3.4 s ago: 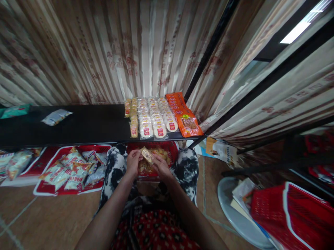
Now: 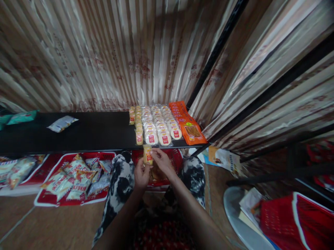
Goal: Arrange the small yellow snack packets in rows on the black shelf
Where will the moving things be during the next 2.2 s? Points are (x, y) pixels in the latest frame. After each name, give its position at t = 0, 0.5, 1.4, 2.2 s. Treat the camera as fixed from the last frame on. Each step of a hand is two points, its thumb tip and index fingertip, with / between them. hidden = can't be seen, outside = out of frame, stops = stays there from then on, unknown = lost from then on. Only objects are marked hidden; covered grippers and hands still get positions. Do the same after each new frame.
small yellow snack packet: (148, 156) (150, 158) (150, 154) (138, 147)
left hand: (149, 162)/(148, 158) (149, 163)/(148, 159) (150, 159)/(149, 157) (141, 151)/(140, 150)
right hand: (151, 152)/(150, 152) (153, 148)/(152, 150) (152, 142)/(151, 142) (139, 147)/(140, 146)

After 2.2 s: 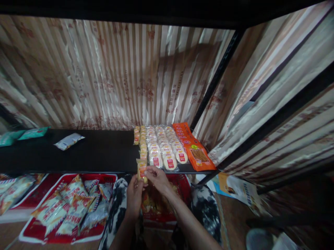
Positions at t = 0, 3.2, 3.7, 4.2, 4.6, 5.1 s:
small yellow snack packet: (142, 172) hidden hidden (136, 138) stops

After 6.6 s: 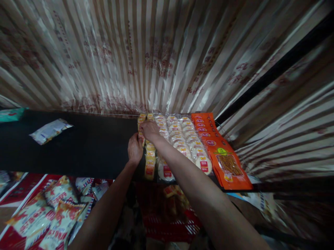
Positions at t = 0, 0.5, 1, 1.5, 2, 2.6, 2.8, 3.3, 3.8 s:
right hand: (142, 129)/(141, 130) (139, 129)/(141, 130) (142, 127)/(140, 126) (143, 127)/(143, 130) (143, 126)/(142, 128) (144, 126)/(143, 127) (144, 126)/(143, 127) (153, 127)/(148, 125) (169, 141)/(162, 137)

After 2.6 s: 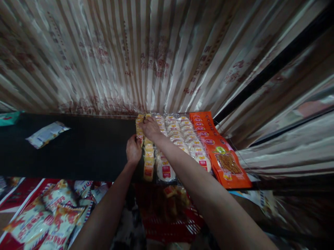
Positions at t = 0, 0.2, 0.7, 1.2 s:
right hand: (142, 127)/(141, 128) (142, 127)/(141, 128) (151, 127)/(146, 126) (167, 141)/(160, 138)

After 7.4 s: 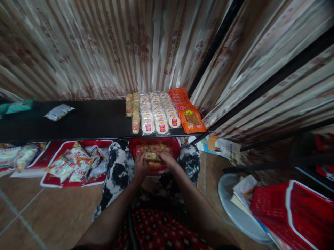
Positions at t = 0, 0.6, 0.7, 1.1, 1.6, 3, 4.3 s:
small yellow snack packet: (151, 156) (152, 155) (151, 155) (152, 156) (154, 154) (121, 123) (127, 115)
left hand: (143, 162)/(146, 153) (147, 160)/(148, 153) (147, 160)/(148, 153) (149, 162)/(149, 157) (151, 160)/(152, 159) (124, 133)/(122, 129) unknown
right hand: (156, 153)/(154, 153) (155, 149)/(156, 151) (156, 147)/(156, 150) (157, 150)/(158, 150) (158, 145)/(157, 148) (122, 132)/(118, 129) (120, 125)/(121, 119)

